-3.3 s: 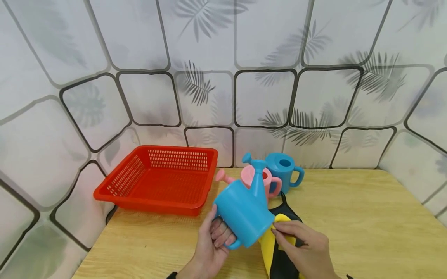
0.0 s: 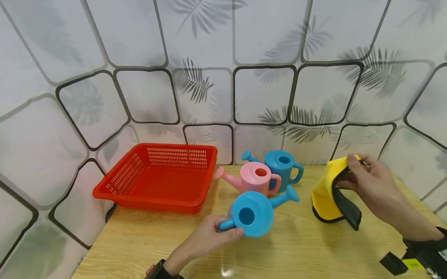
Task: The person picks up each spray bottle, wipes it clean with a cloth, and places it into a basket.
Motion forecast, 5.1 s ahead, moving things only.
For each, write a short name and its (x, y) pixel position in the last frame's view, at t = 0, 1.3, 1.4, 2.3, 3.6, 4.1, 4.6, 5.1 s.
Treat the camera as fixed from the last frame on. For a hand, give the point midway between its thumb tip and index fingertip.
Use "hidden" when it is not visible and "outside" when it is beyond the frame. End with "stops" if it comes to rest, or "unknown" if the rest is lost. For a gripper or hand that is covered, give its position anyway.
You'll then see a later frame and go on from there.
yellow and black cloth: (335, 192) (300, 222) (301, 220) (308, 217) (306, 227) (295, 214) stops
left hand: (237, 234) (248, 238) (248, 238) (246, 240) (245, 236) (244, 230) (245, 230) (243, 234)
right hand: (336, 165) (258, 219) (258, 225) (270, 246) (279, 221) (276, 236) (279, 242) (280, 241)

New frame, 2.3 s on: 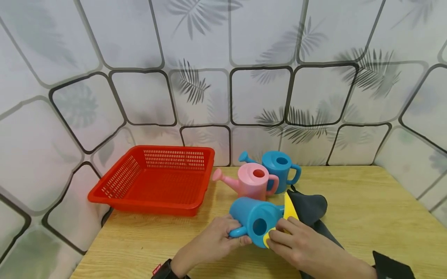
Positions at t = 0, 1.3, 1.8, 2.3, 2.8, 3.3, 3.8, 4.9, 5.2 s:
yellow and black cloth: (306, 219) (304, 228) (294, 215) (293, 216) (296, 216) (305, 234) (298, 225) (300, 238) (329, 231)
left hand: (244, 242) (244, 239) (242, 232) (243, 232) (241, 236) (245, 245) (239, 243) (236, 246) (236, 250)
right hand: (269, 248) (277, 222) (274, 237) (277, 244) (278, 243) (278, 226) (275, 223) (289, 252) (318, 207)

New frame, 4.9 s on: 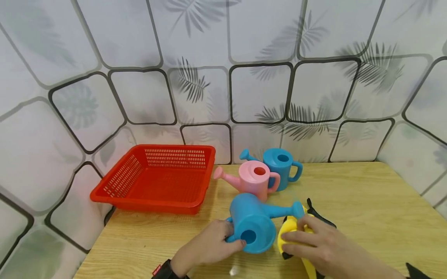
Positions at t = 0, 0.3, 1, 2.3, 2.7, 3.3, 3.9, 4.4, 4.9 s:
blue toy watering can: (252, 222) (255, 225) (264, 239) (257, 226) (257, 224) (257, 224) (256, 226) (260, 236) (263, 239)
yellow and black cloth: (300, 236) (329, 229) (296, 237) (290, 222) (288, 221) (288, 220) (289, 221) (301, 237) (301, 236)
left hand: (237, 244) (237, 248) (246, 256) (243, 255) (240, 252) (240, 253) (238, 252) (241, 257) (246, 258)
right hand: (290, 251) (319, 205) (254, 213) (261, 257) (264, 260) (265, 258) (262, 250) (264, 231) (268, 214)

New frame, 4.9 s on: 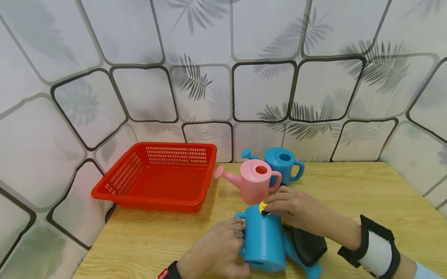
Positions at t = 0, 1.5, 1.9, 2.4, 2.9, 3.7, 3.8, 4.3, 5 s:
blue toy watering can: (264, 238) (258, 228) (254, 223) (255, 223) (255, 226) (261, 233) stops
yellow and black cloth: (303, 236) (302, 229) (294, 220) (295, 221) (297, 221) (304, 239) stops
left hand: (247, 257) (241, 251) (238, 249) (239, 248) (241, 249) (246, 252) stops
right hand: (269, 213) (265, 233) (263, 249) (266, 252) (264, 246) (268, 215) (270, 213) (272, 212) (273, 220)

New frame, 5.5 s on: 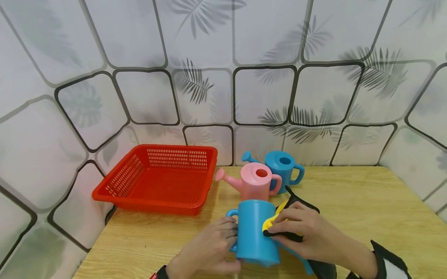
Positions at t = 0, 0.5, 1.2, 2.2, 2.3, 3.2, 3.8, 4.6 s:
blue toy watering can: (256, 232) (253, 226) (253, 227) (258, 237) (258, 237) (251, 229) (240, 221) (242, 224)
yellow and black cloth: (296, 226) (295, 225) (295, 224) (305, 237) (305, 236) (298, 227) stops
left hand: (241, 253) (236, 248) (235, 249) (242, 254) (242, 254) (230, 250) (221, 242) (224, 245)
right hand: (271, 239) (276, 254) (278, 251) (284, 216) (284, 216) (285, 235) (288, 242) (288, 250)

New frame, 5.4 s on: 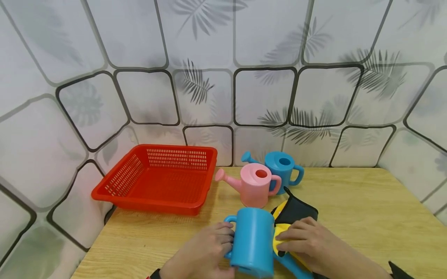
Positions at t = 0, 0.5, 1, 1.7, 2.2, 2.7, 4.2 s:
blue toy watering can: (253, 241) (251, 239) (196, 183) (128, 170) (132, 175) (135, 177) (141, 177)
yellow and black cloth: (295, 226) (297, 233) (300, 234) (299, 234) (299, 234) (299, 234) (336, 202)
left hand: (238, 255) (236, 253) (186, 206) (123, 181) (124, 183) (127, 185) (218, 188)
right hand: (279, 253) (292, 240) (303, 248) (302, 248) (303, 247) (303, 248) (351, 199)

